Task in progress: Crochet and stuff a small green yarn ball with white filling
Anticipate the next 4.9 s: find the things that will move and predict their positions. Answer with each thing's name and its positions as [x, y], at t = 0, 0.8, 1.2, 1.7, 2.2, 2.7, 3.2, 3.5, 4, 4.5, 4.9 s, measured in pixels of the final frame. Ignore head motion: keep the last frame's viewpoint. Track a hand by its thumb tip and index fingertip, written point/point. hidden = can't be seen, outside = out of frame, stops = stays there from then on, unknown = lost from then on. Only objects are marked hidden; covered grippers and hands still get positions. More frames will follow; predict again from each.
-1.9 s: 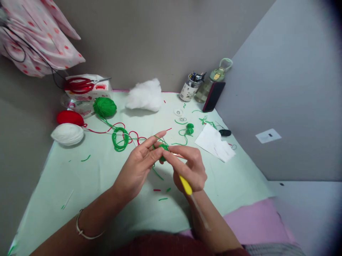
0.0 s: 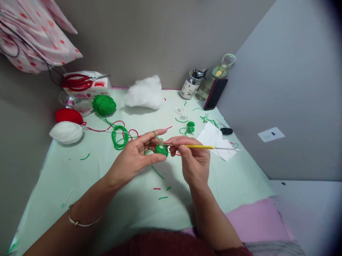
small green crocheted ball: [161, 151] [159, 150] [158, 151] [163, 149] [158, 149] [153, 152] [152, 151] [159, 150] [161, 148] [162, 150] [162, 156]
yellow-handled crochet hook: [199, 146] [202, 144] [201, 150] [178, 187] [204, 172] [204, 144] [200, 141] [202, 141] [196, 156] [195, 161] [196, 150]
left hand: [166, 154]/[166, 130] [167, 155]/[165, 131] [165, 155]/[164, 131] [169, 152]/[164, 130] [167, 152]/[164, 127] [156, 141]/[168, 136] [154, 139]/[168, 138] [159, 145]/[167, 134] [160, 149]/[166, 132] [161, 151]/[165, 130] [168, 157]/[169, 133]
right hand: [180, 145]/[173, 145] [184, 146]/[176, 148] [179, 150]/[170, 151] [169, 158]/[160, 155] [180, 158]/[174, 154] [189, 142]/[182, 144] [188, 141]/[182, 144] [189, 140]/[182, 142] [175, 155]/[170, 151] [171, 153]/[165, 150] [175, 146]/[170, 143]

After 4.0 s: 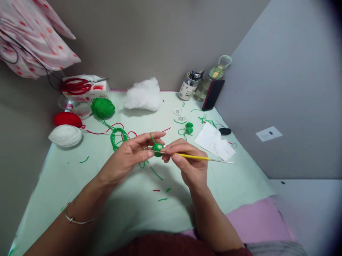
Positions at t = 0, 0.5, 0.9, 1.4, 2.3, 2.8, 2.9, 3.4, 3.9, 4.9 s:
small green crocheted ball: [158, 149] [160, 152] [160, 157] [158, 157] [157, 154] [157, 156] [156, 154] [163, 150] [155, 150] [151, 151]
yellow-handled crochet hook: [192, 157] [192, 162] [193, 150] [187, 161] [195, 145] [198, 150] [199, 155] [181, 188] [203, 165] [199, 145]
left hand: [157, 150]/[163, 134] [159, 153]/[162, 131] [165, 158]/[167, 134] [163, 159]/[158, 124] [163, 160]/[161, 129] [164, 160]/[162, 132] [164, 158]/[162, 131] [164, 152]/[158, 128] [158, 151]/[162, 129] [153, 137]/[166, 136]
right hand: [172, 156]/[167, 153] [169, 154]/[162, 151] [172, 147]/[167, 145] [165, 155]/[157, 150] [182, 146]/[173, 150] [181, 151]/[171, 155] [178, 153]/[169, 157] [169, 160]/[158, 159] [181, 154]/[172, 152] [185, 143]/[178, 145]

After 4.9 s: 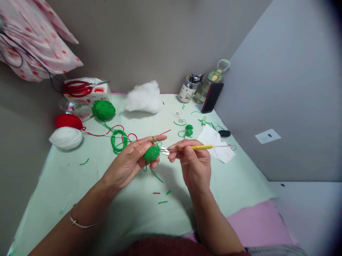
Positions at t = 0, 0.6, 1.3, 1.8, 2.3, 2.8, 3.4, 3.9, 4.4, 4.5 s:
small green crocheted ball: [152, 154] [151, 156] [163, 160] [158, 159] [155, 153] [157, 154] [155, 152] [155, 153] [157, 154] [162, 157]
yellow-handled crochet hook: [199, 148] [197, 146] [197, 146] [190, 151] [188, 152] [194, 146] [184, 180] [201, 161] [198, 145] [198, 150]
left hand: [153, 140]/[166, 138] [155, 143]/[167, 142] [169, 168]/[174, 146] [168, 167]/[168, 135] [165, 161]/[165, 133] [162, 158]/[164, 135] [164, 153]/[160, 131] [156, 149]/[165, 137] [157, 147]/[169, 140] [161, 153]/[169, 139]
right hand: [185, 145]/[178, 147] [184, 144]/[178, 147] [185, 143]/[179, 145] [172, 151]/[166, 149] [169, 152]/[164, 148] [184, 145]/[175, 147] [167, 161]/[156, 156] [182, 154]/[175, 149] [187, 146]/[178, 148] [182, 149]/[176, 148]

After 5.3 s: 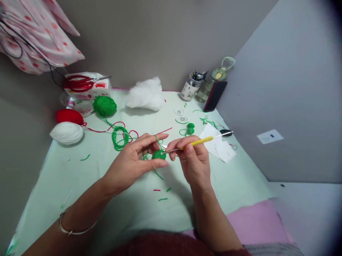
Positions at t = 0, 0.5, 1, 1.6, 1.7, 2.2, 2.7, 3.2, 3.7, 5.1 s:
small green crocheted ball: [159, 156] [158, 156] [159, 152] [162, 150] [166, 151] [155, 150] [151, 148] [162, 150] [160, 151] [161, 153]
yellow-handled crochet hook: [199, 142] [200, 146] [203, 152] [188, 183] [183, 189] [205, 160] [206, 148] [204, 150] [209, 148] [206, 154]
left hand: [169, 162]/[168, 134] [168, 162]/[168, 136] [168, 156]/[164, 133] [166, 152]/[163, 132] [166, 149]/[166, 134] [158, 146]/[165, 132] [155, 140]/[162, 133] [161, 152]/[165, 132] [164, 152]/[166, 134] [165, 154]/[164, 146]
right hand: [187, 143]/[179, 148] [184, 149]/[177, 153] [183, 151]/[175, 151] [170, 159]/[164, 154] [171, 160]/[163, 159] [184, 154]/[177, 150] [192, 145]/[185, 146] [187, 146]/[179, 144] [193, 144]/[184, 144] [187, 148]/[179, 147]

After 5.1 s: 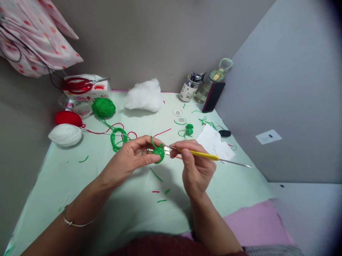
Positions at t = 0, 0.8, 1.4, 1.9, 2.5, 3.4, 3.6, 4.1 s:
small green crocheted ball: [158, 154] [154, 158] [158, 157] [161, 154] [161, 151] [156, 150] [155, 148] [152, 148]
yellow-handled crochet hook: [203, 155] [188, 166] [190, 161] [191, 154] [189, 150] [194, 162] [196, 162] [200, 166]
left hand: [163, 155]/[162, 147] [163, 163]/[155, 120] [167, 162]/[158, 126] [166, 160]/[164, 128] [166, 156]/[164, 133] [162, 153]/[157, 126] [161, 151]/[155, 126] [159, 150]/[156, 131]
right hand: [184, 149]/[176, 148] [164, 162]/[160, 158] [170, 153]/[163, 150] [172, 149]/[169, 146] [171, 144]/[169, 141] [175, 156]/[167, 153] [178, 154]/[169, 153] [178, 156]/[166, 154]

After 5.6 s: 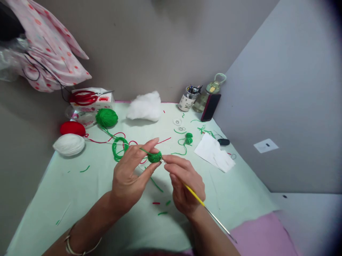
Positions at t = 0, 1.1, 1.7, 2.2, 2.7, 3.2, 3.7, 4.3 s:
small green crocheted ball: [154, 157] [163, 166] [148, 164] [153, 161] [161, 164] [162, 165] [158, 160] [153, 162]
yellow-handled crochet hook: [195, 196] [190, 206] [197, 182] [193, 156] [192, 157] [192, 160] [190, 159] [193, 166]
left hand: [157, 162]/[158, 139] [168, 169]/[163, 142] [155, 171]/[161, 145] [155, 161]/[163, 152] [162, 162]/[163, 139] [163, 161]/[167, 143] [160, 157]/[163, 141] [159, 153]/[166, 144]
right hand: [174, 174]/[162, 169] [171, 176]/[164, 172] [171, 173]/[164, 169] [181, 154]/[174, 160] [176, 155]/[169, 153] [175, 155]/[169, 154] [173, 155]/[167, 154] [175, 160]/[168, 156]

